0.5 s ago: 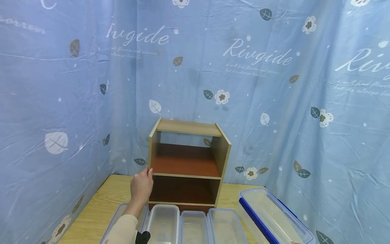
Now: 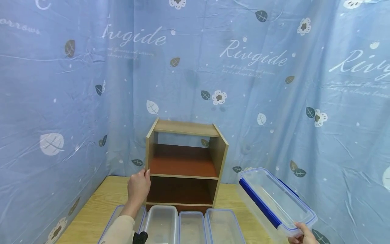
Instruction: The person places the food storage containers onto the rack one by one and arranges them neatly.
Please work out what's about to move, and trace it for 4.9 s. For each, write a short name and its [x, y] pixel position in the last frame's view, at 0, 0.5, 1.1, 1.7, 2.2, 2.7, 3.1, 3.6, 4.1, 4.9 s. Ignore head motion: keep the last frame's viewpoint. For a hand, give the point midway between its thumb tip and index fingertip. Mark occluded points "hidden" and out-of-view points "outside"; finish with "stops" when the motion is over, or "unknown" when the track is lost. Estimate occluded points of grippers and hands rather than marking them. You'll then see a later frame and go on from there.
large clear container with dark blue clips: hidden [268, 189] [270, 172] [273, 153] [267, 140] [246, 133] [230, 129] [211, 127] [201, 125] [192, 123]

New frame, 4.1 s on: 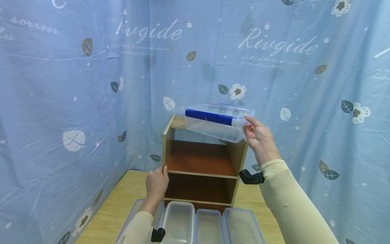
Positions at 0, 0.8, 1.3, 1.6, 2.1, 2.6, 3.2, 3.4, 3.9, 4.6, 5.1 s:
large clear container with dark blue clips: [218, 122] [209, 120] [209, 118] [211, 118] [212, 116] [208, 114] stops
right hand: [251, 116] [241, 119] [217, 129] [213, 131] [205, 134] [193, 138] [183, 138] [185, 137] [188, 142] [225, 167] [237, 178]

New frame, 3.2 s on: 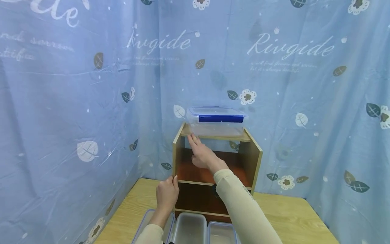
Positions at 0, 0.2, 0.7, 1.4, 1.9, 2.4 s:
right hand: [192, 146] [194, 144] [197, 150] [236, 177] [250, 190] [266, 212]

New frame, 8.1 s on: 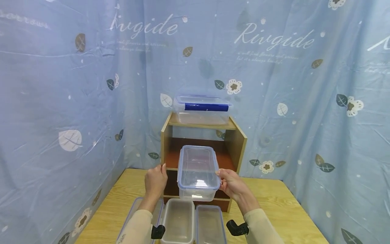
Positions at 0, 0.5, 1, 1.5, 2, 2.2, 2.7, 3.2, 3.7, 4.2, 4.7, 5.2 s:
medium clear container with blue-rimmed lid: [199, 172] [195, 162] [190, 156] [189, 155] [187, 153] [185, 151] [183, 149] stops
right hand: [217, 175] [212, 163] [206, 156] [202, 156] [195, 158] [195, 156] [194, 153] [193, 152] [196, 155] [215, 168] [222, 194] [224, 215]

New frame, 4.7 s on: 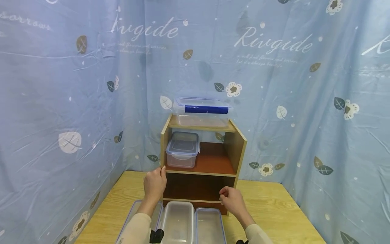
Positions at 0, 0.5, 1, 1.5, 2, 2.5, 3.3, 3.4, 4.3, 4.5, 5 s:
small clear container with blue-rimmed lid: [210, 228] [210, 228] [210, 228] [210, 228] [210, 229] [210, 229] [212, 228] [213, 227] [215, 218] [214, 213] [214, 204]
right hand: [222, 197] [224, 218] [224, 227] [223, 233] [223, 239] [223, 240] [225, 237] [226, 235] [227, 221] [227, 216] [229, 207]

